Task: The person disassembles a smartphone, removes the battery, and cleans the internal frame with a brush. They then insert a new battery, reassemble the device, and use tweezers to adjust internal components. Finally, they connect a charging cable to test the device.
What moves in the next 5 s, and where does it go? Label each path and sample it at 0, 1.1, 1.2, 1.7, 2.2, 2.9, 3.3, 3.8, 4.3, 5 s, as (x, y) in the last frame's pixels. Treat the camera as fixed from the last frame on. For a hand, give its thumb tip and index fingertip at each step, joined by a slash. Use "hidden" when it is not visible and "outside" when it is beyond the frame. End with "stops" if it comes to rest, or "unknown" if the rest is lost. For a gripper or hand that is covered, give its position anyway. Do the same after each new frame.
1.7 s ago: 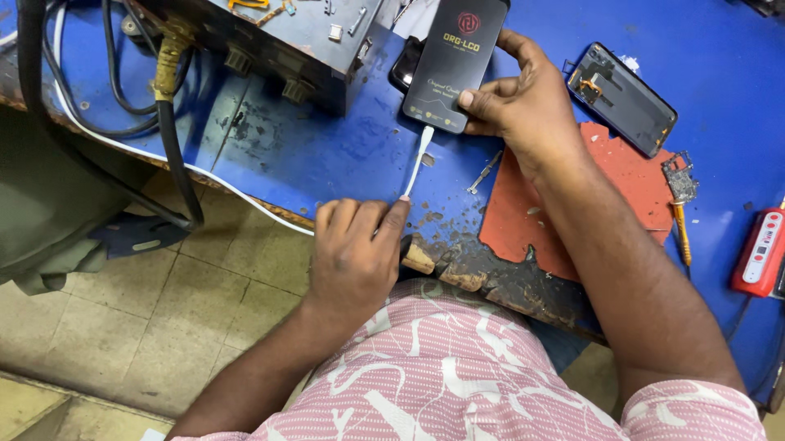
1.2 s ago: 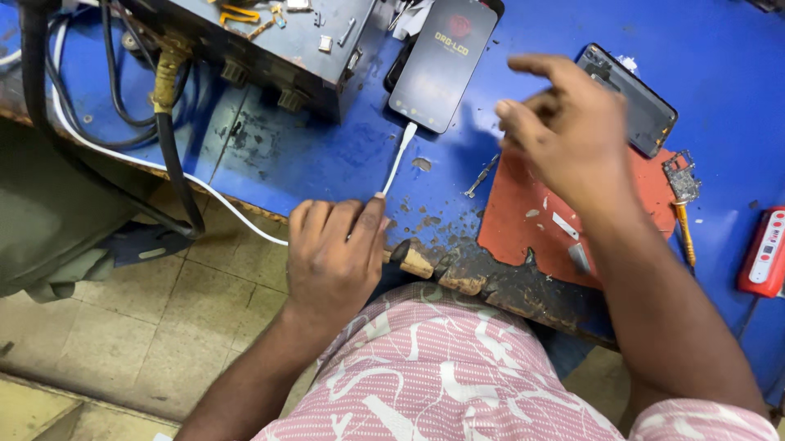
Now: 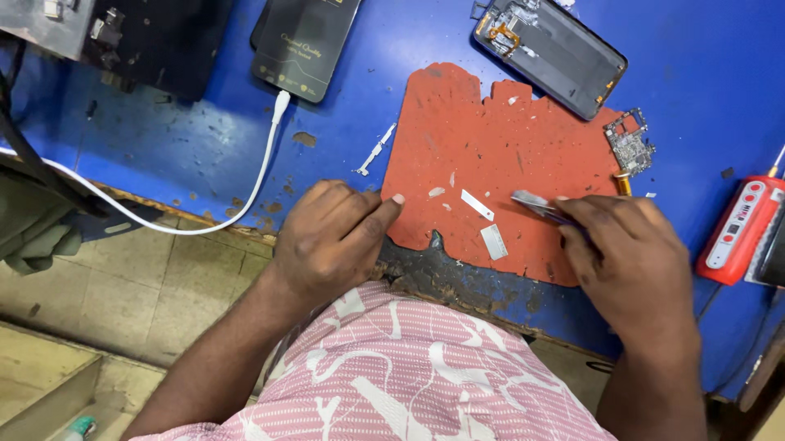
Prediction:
purple toothbrush: (558, 217) (589, 204) stops
metal tweezers: (546, 209) (594, 192) stops
thin metal blade: (477, 205) (450, 192) (449, 187) (413, 142) hidden hidden hidden hidden hidden hidden
small translucent plastic strip: (493, 241) (493, 241) (493, 241) (493, 241) (511, 256) (524, 266) (544, 312) stops
left hand: (376, 218)/(392, 200) (382, 210)/(395, 192) (380, 212)/(394, 193) (385, 210)/(396, 194) (387, 210)/(398, 195) (397, 228)/(402, 218) (403, 220)/(405, 213) (402, 222)/(402, 213) (398, 220)/(398, 212) (384, 212)/(397, 199)
right hand: (561, 224)/(565, 201) (484, 211)/(489, 199) (484, 200)/(488, 193) (460, 155)/(452, 137) (518, 249)/(503, 227) (539, 266)/(530, 248) (511, 114)/(507, 111) (546, 116)/(546, 108) (544, 171)/(533, 166) (457, 241)/(437, 211)

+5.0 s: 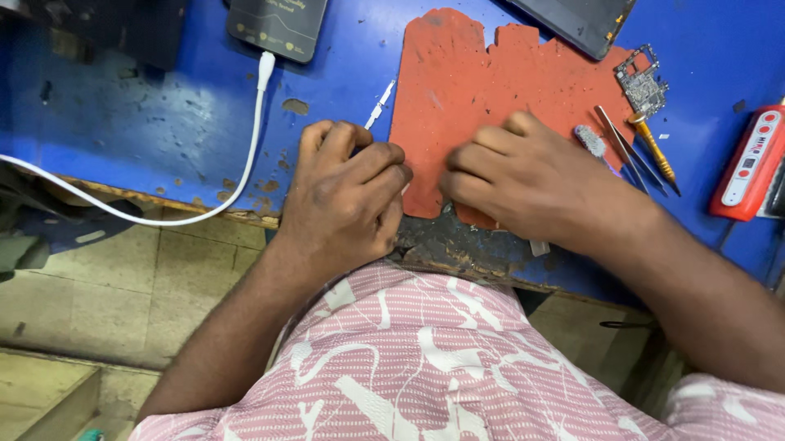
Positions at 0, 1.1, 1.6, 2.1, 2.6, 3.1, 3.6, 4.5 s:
smartphone with ORG-LCD screen film: (278, 17) (278, 17) (278, 17) (278, 17) outside outside outside outside
white charging cable: (147, 222) (147, 222) (147, 222) (147, 222) (147, 222) (46, 172) (93, 170) (128, 155)
left hand: (392, 187)/(405, 173) (393, 179)/(402, 171) (389, 188)/(399, 178) (395, 191)/(401, 181) (279, 39)/outside (292, 15)/outside (344, 20)/outside (409, 11)/outside
right hand: (468, 214)/(447, 184) (581, 219)/(569, 208) (578, 229)/(556, 224) (599, 211)/(588, 201) (597, 200)/(597, 203) (576, 202)/(565, 188) (544, 209)/(536, 195) (517, 209)/(510, 191)

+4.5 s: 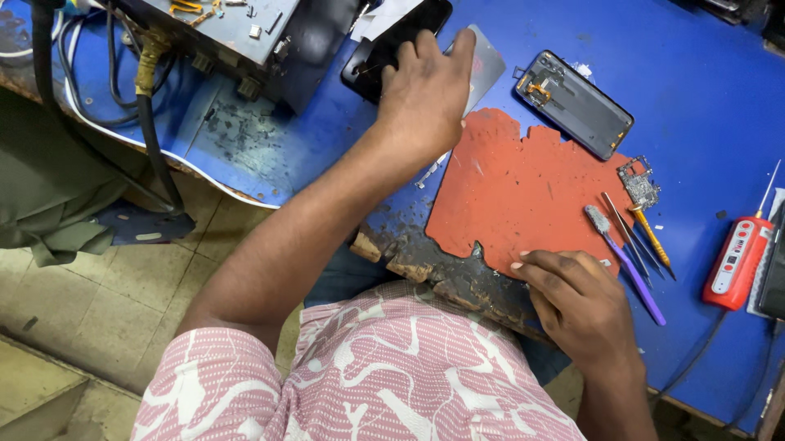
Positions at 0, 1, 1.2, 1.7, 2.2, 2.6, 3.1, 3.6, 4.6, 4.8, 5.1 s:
smartphone with ORG-LCD screen film: (476, 71) (494, 145) (519, 133) (514, 133) (515, 134) (514, 135) (512, 134) (511, 135) (515, 143) stops
white charging cable: (221, 185) (234, 213) (240, 210) (238, 219) (240, 219) (240, 219) (239, 222) (233, 218) (226, 217) stops
left hand: (454, 112)/(461, 43) (454, 177)/(440, 90) (435, 191)/(430, 168) (436, 201)/(428, 204) (434, 199)/(432, 205) (434, 201)/(432, 207) (433, 200)/(430, 205) (412, 189)/(416, 189) (407, 194)/(413, 186) (410, 201)/(415, 192) (414, 209)/(418, 201)
right hand: (527, 281)/(523, 264) (447, 199)/(449, 174) (469, 181)/(479, 163) (461, 184)/(472, 169) (461, 184)/(472, 172) (462, 185)/(471, 175) (459, 184)/(471, 174) (462, 184)/(472, 170) (461, 191)/(468, 174) stops

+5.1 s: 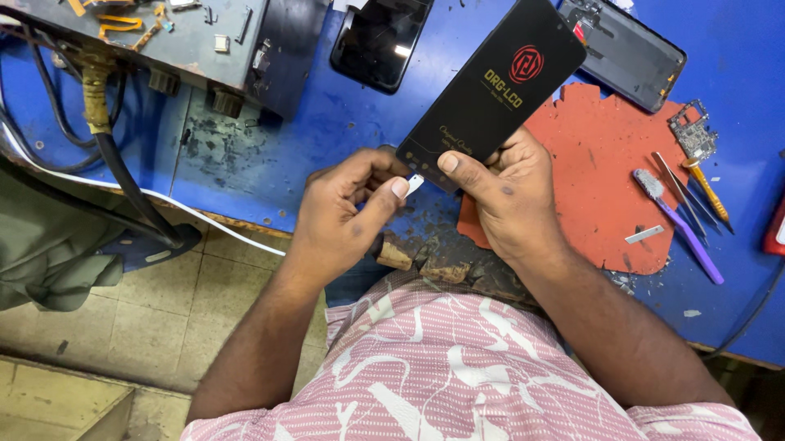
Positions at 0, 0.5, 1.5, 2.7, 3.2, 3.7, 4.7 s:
left hand: (401, 184)/(405, 173) (404, 186)/(406, 182) (408, 192)/(409, 190) (417, 189)/(414, 194) (416, 189)/(416, 195) (416, 188)/(416, 193) (401, 185)/(407, 168)

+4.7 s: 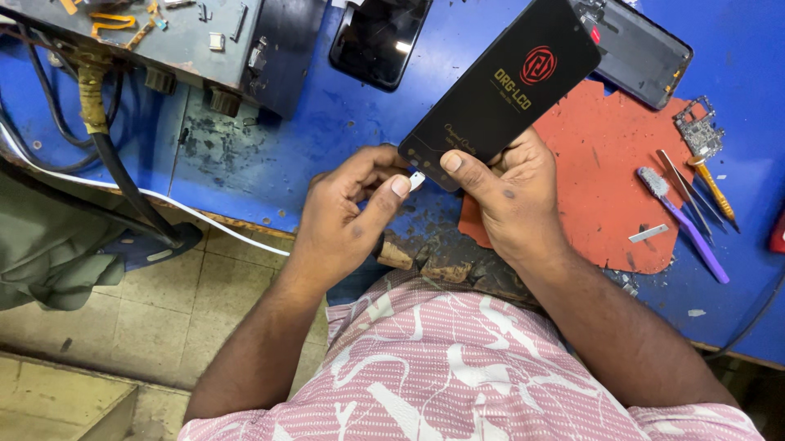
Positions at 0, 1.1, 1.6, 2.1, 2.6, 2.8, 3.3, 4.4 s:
smartphone with ORG-LCD screen film: (503, 91) (500, 93) (500, 93) (495, 96) (495, 94) (494, 95) (497, 93) (520, 75)
white charging cable: (216, 224) (217, 224) (219, 225) (219, 226) (219, 226) (219, 226) (219, 224) (185, 236)
left hand: (403, 181)/(409, 164) (407, 187)/(410, 178) (415, 193)/(415, 195) (416, 192)/(412, 200) (415, 190)/(413, 199) (416, 188)/(414, 197) (415, 189)/(416, 190) (311, 252)/(283, 249)
right hand: (452, 156)/(462, 136) (454, 158)/(463, 136) (458, 158)/(465, 134) (456, 159)/(457, 141) (453, 157)/(458, 139) (453, 157)/(457, 139) (452, 157)/(459, 137) (462, 138)/(471, 113)

